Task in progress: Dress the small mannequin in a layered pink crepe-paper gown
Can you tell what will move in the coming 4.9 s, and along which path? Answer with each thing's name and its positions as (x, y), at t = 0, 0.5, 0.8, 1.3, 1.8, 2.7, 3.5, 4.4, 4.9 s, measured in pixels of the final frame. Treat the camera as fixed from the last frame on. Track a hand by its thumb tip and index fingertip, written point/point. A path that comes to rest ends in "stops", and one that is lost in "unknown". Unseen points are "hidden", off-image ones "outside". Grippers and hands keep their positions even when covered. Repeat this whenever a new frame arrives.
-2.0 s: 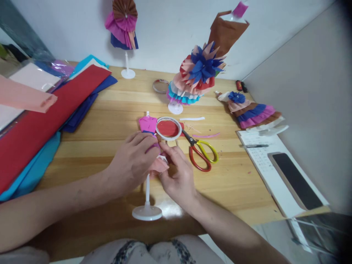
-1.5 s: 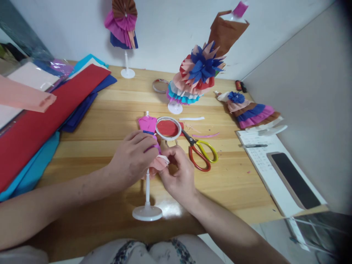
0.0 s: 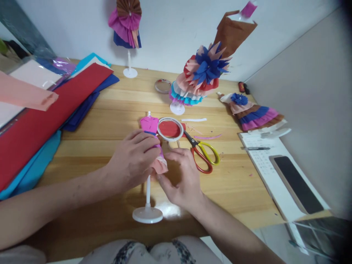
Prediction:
small mannequin in pink crepe-paper gown: (151, 158) (152, 158) (152, 158) (153, 158) (153, 158) (154, 156) (154, 156) (152, 154) (145, 153)
left hand: (147, 157)/(159, 157) (147, 154)/(159, 157) (149, 153)/(158, 157) (151, 152)/(157, 157) (156, 154)/(159, 158) (154, 154)/(152, 157) (156, 154)/(154, 160) (152, 154)/(154, 155) (126, 152)/(132, 157)
right hand: (162, 170)/(164, 160) (165, 170)/(165, 174) (163, 172)/(166, 168) (159, 171)/(158, 151) (164, 166)/(158, 151) (170, 162)/(163, 161) (166, 166)/(162, 162) (175, 152)/(171, 149) (143, 196)/(144, 197)

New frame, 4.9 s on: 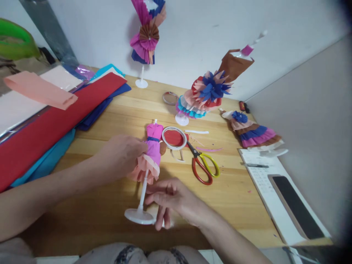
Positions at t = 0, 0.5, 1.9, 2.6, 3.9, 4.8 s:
small mannequin in pink crepe-paper gown: (151, 157) (149, 148) (163, 124) (162, 124) (162, 124) (158, 128)
left hand: (134, 155)/(138, 159) (135, 146)/(138, 153) (157, 143)/(152, 153) (156, 144)/(153, 154) (148, 133)/(154, 144) (152, 135)/(148, 151)
right hand: (148, 197)/(147, 200) (144, 181)/(140, 185) (153, 152)/(163, 158) (153, 153)/(162, 158) (153, 154)/(164, 159) (150, 158)/(152, 161)

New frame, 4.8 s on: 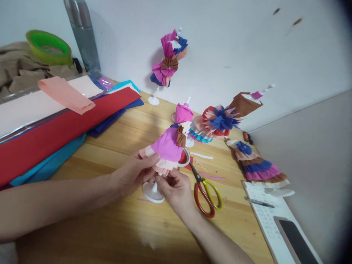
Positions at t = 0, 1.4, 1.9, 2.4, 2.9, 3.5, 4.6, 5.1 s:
small mannequin in pink crepe-paper gown: (168, 147) (169, 145) (168, 146) (168, 146) (173, 144) (174, 144) (171, 142) (162, 143)
left hand: (164, 155)/(156, 169) (167, 161)/(157, 167) (168, 163)/(158, 168) (168, 164)/(158, 167) (165, 164)/(158, 167) (161, 154)/(156, 163) (155, 147)/(153, 157) (166, 168)/(156, 170)
right hand: (155, 177)/(155, 179) (159, 174)/(165, 182) (158, 175)/(164, 183) (157, 174)/(160, 181) (161, 171)/(165, 178) (163, 171)/(170, 181) (163, 169)/(168, 178) (163, 168)/(162, 174)

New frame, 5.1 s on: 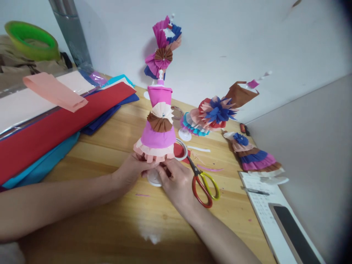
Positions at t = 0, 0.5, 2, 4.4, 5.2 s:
small mannequin in pink crepe-paper gown: (158, 138) (159, 130) (166, 139) (164, 138) (151, 152)
left hand: (162, 163)/(152, 165) (159, 154)/(155, 156) (159, 162)/(157, 166) (157, 176)/(153, 176) (135, 151)/(140, 149)
right hand: (160, 164)/(159, 169) (173, 159)/(165, 159) (180, 153)/(179, 155) (154, 178)/(159, 181) (160, 172)/(168, 170)

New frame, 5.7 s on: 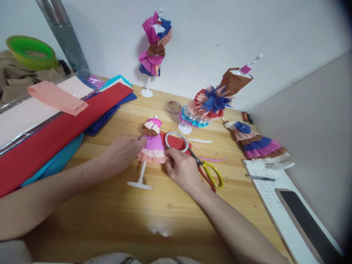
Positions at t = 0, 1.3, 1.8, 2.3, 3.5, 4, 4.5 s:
small mannequin in pink crepe-paper gown: (152, 147) (151, 152) (153, 162) (155, 166) stops
left hand: (132, 147)/(141, 147) (149, 155)/(148, 155) (151, 159)/(144, 165) (160, 175)/(156, 171) (152, 172)/(155, 175) (151, 169)/(152, 171) (145, 166)/(151, 170)
right hand: (171, 160)/(166, 158) (159, 162)/(155, 154) (157, 175)/(158, 165) (165, 169)/(161, 168) (161, 172)/(157, 170) (159, 171)/(156, 169) (161, 172)/(157, 172)

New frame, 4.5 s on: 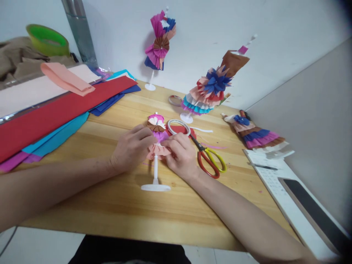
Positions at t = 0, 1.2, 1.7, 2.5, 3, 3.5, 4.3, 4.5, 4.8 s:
small mannequin in pink crepe-paper gown: (157, 142) (158, 142) (159, 142) (157, 142) (158, 142) (158, 142) (163, 133) (165, 130) (161, 130)
left hand: (149, 139)/(154, 144) (153, 143)/(151, 146) (151, 140)/(150, 145) (154, 137)/(148, 144) (154, 139)/(148, 145) (153, 137)/(148, 144) (148, 137)/(155, 129) (152, 137)/(156, 127) (142, 133)/(144, 132)
right hand: (165, 147)/(160, 148) (167, 145)/(165, 148) (167, 144)/(164, 143) (151, 188)/(144, 161) (148, 180)/(141, 172) (160, 160)/(161, 170) (147, 156)/(158, 167) (151, 152)/(159, 162) (152, 154)/(161, 163)

